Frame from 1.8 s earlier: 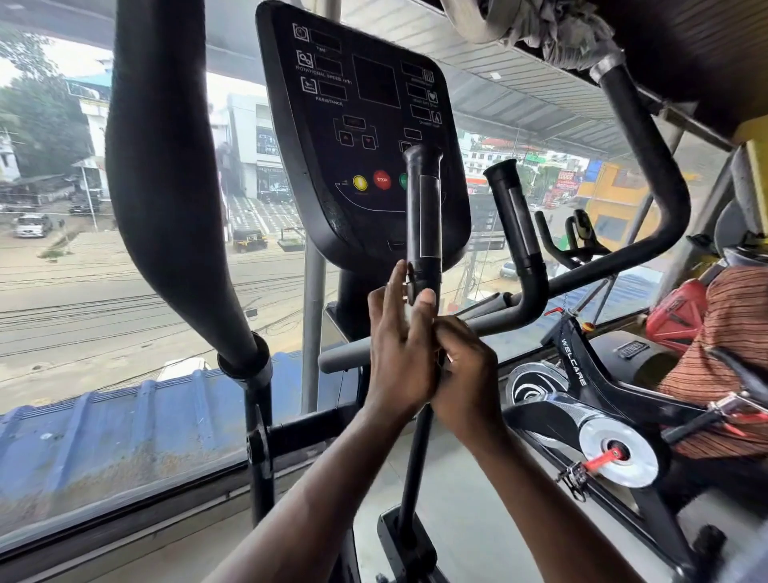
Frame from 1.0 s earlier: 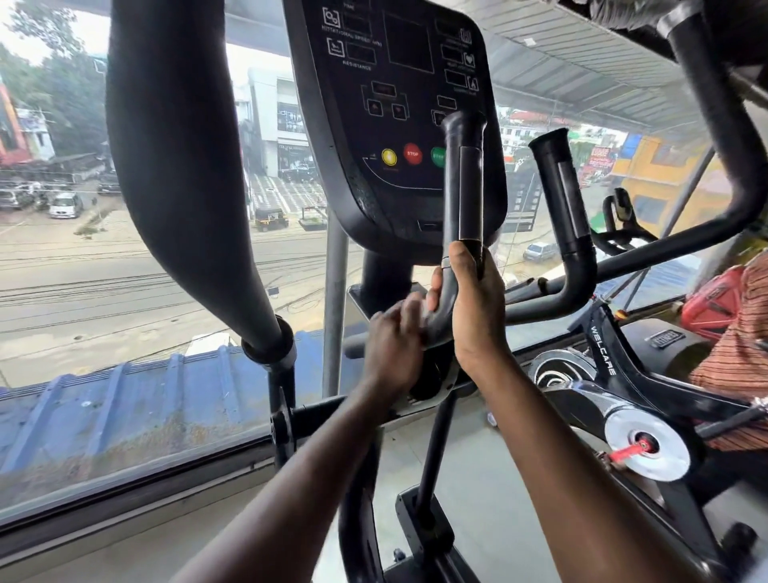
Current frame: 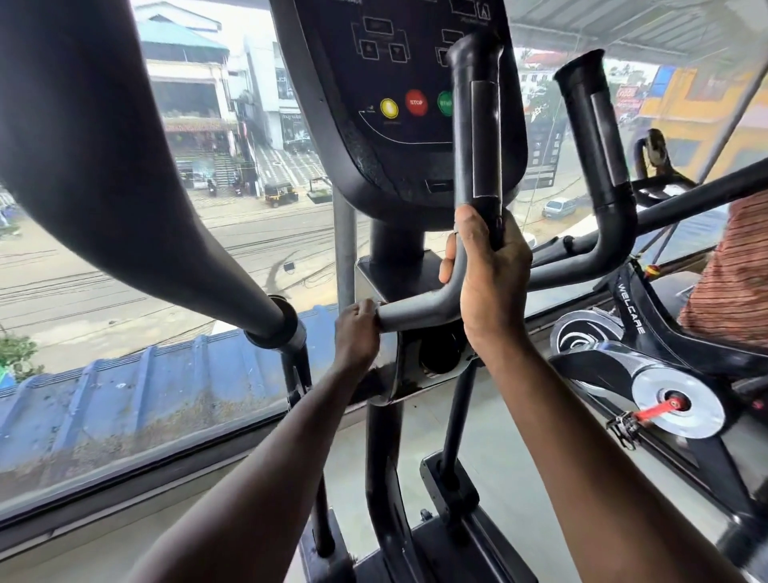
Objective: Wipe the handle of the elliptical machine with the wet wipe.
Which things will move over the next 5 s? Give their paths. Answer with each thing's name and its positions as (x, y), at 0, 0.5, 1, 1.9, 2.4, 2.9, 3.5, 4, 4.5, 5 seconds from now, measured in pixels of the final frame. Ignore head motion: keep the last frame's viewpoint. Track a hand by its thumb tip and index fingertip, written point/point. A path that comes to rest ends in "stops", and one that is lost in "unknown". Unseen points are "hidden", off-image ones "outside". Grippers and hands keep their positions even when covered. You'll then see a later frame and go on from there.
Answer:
white wet wipe: hidden hidden hidden (476, 253) (495, 247) (474, 318) (426, 323) (400, 326) (379, 332) (464, 318)
left hand: (372, 299)/(390, 317) (370, 305)/(393, 311) (360, 308)/(383, 310) (402, 173)/(464, 196) (456, 184)/(506, 225) (478, 206)/(508, 247) (459, 253)/(468, 264) (425, 261)/(438, 272) (393, 298)/(393, 307) (426, 275)/(434, 283)
right hand: (464, 209)/(462, 227) (465, 211)/(462, 229) (463, 210)/(461, 226) (466, 300)/(456, 259) (491, 247)/(459, 252) (482, 284)/(455, 285) (450, 329)/(432, 291) (392, 339)/(380, 311) (373, 338)/(358, 331) (471, 286)/(462, 293)

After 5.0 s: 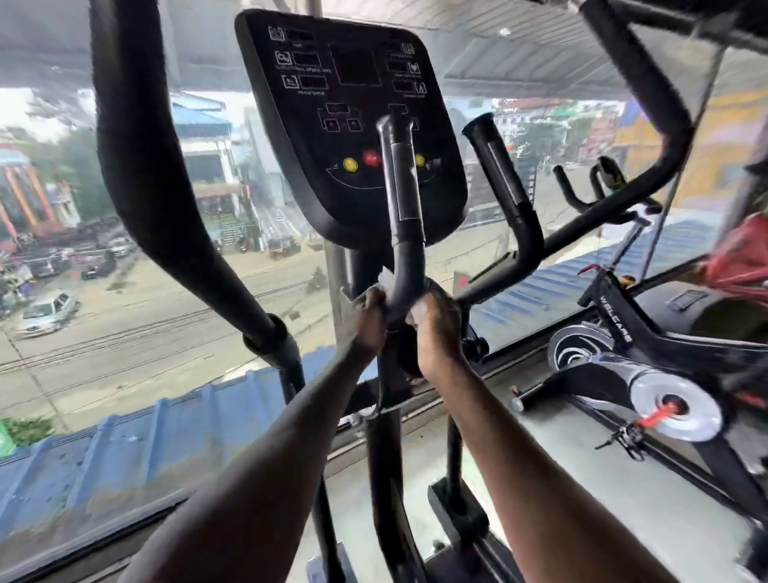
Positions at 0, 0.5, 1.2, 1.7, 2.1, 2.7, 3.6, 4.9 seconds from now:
white wet wipe: (412, 313) (453, 274) (516, 216) (520, 182) (509, 160) (491, 126) (496, 146) hidden
left hand: (382, 284)/(393, 293) (393, 262)/(410, 267) (506, 208)/(509, 200) (466, 153)/(478, 161) (447, 148)/(489, 157) (448, 147)/(482, 145) (454, 146)/(481, 149) (454, 156)/(489, 167)
right hand: (416, 289)/(406, 293) (418, 252)/(431, 221) (529, 212)/(534, 179) (531, 190)/(522, 193) (486, 188)/(503, 148) (471, 191)/(468, 133) (480, 179)/(501, 154) (479, 171)/(496, 114)

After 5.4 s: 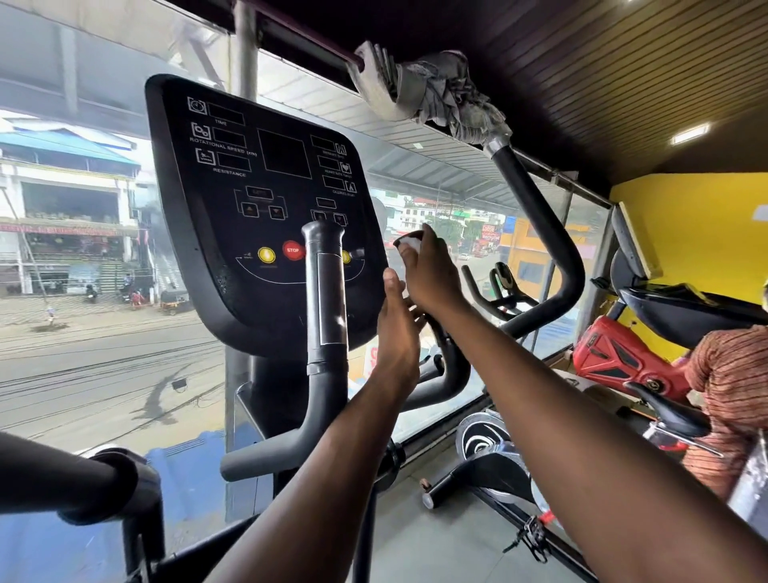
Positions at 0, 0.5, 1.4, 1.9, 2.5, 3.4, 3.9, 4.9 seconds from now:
white wet wipe: (409, 244) (417, 222) hidden hidden hidden hidden hidden hidden
left hand: (392, 272)/(415, 280) (394, 274)/(422, 284) (394, 306)/(433, 318) (399, 315)/(431, 329) (417, 359)/(430, 372) (440, 356)/(448, 362) (429, 378)/(443, 372) (432, 375)/(448, 383)
right hand: (404, 246)/(418, 234) (419, 233)/(411, 217) (406, 272)/(429, 249) (439, 358)/(462, 336) (447, 395)/(463, 366) (444, 318)/(442, 336) (445, 321)/(443, 342) (451, 324)/(447, 346)

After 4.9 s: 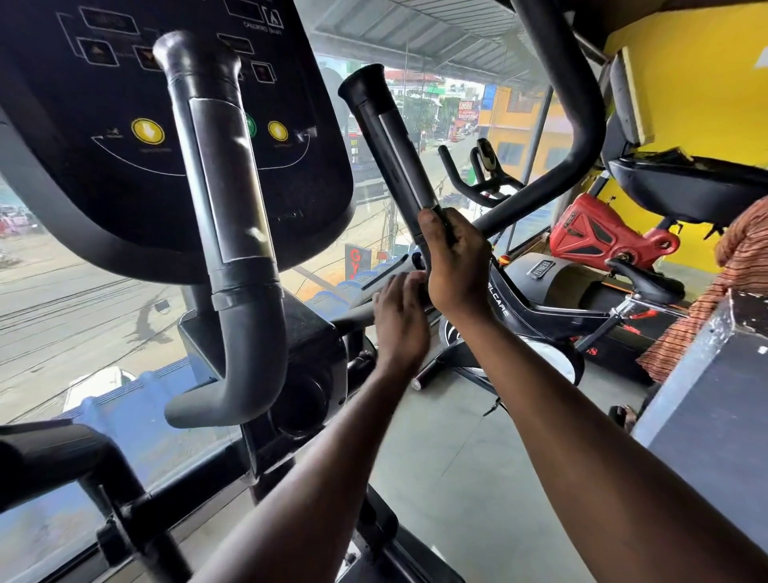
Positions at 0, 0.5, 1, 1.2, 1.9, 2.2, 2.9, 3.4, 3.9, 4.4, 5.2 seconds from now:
white wet wipe: hidden hidden hidden (409, 272) hidden hidden (455, 197) hidden hidden hidden hidden
left hand: (409, 280)/(430, 287) (409, 275)/(432, 288) (373, 297)/(387, 292) (409, 297)/(423, 279) (364, 303)/(379, 302) (380, 298)/(391, 289) (378, 184)/(380, 188) (390, 154)/(402, 167) (378, 124)/(376, 127) (380, 96)/(353, 123) (425, 183)/(387, 161)
right hand: (431, 210)/(426, 242) (430, 210)/(428, 242) (433, 210)/(428, 241) (431, 211)/(428, 240) (432, 212)/(431, 242) (438, 206)/(426, 236) (471, 184)/(459, 158) (428, 161)/(406, 175) (396, 105)/(383, 96) (410, 150)/(398, 167) (459, 276)/(427, 278)

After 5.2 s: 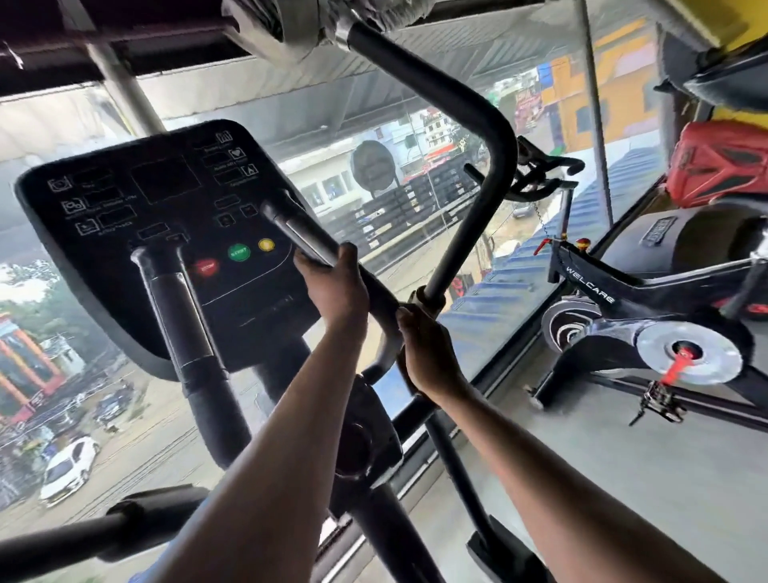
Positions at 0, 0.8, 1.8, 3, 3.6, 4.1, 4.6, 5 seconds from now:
left hand: (348, 248)/(320, 243) (377, 273)/(362, 268) (395, 283)/(402, 303) (408, 306)/(411, 316) (411, 307)/(425, 301) (406, 310)/(416, 311) (406, 290)/(400, 305) (353, 269)/(370, 275)
right hand: (404, 310)/(390, 318) (413, 318)/(401, 307) (388, 349)/(400, 341) (402, 357)/(388, 334) (393, 365)/(383, 366) (397, 357)/(387, 358) (403, 315)/(386, 318) (394, 279)/(375, 276)

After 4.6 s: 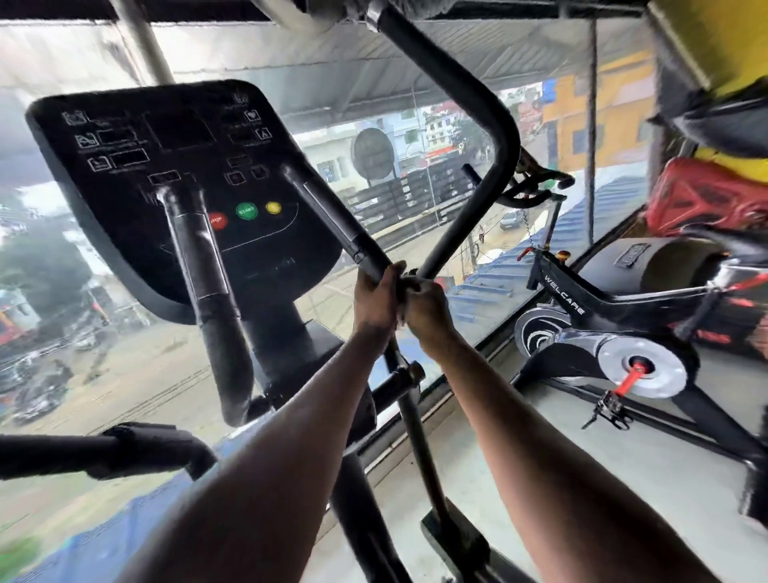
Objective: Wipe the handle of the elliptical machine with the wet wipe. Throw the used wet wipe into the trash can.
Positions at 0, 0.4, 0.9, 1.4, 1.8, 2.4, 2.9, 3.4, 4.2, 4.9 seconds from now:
white wet wipe: hidden hidden (375, 225) (352, 199) (335, 178) (309, 147) (349, 199) (393, 257) hidden hidden
left hand: (407, 262)/(399, 277) (360, 237)/(375, 246) (337, 227)/(360, 235) (286, 203)/(329, 211) (267, 185)/(312, 199) (249, 184)/(303, 194) (273, 197)/(321, 205) (373, 242)/(370, 258) unknown
right hand: (399, 287)/(383, 288) (395, 253)/(378, 248) (369, 225)/(357, 200) (327, 242)/(341, 206) (318, 237)/(343, 220) (303, 215)/(308, 156) (299, 215)/(334, 214) (389, 280)/(389, 278) unknown

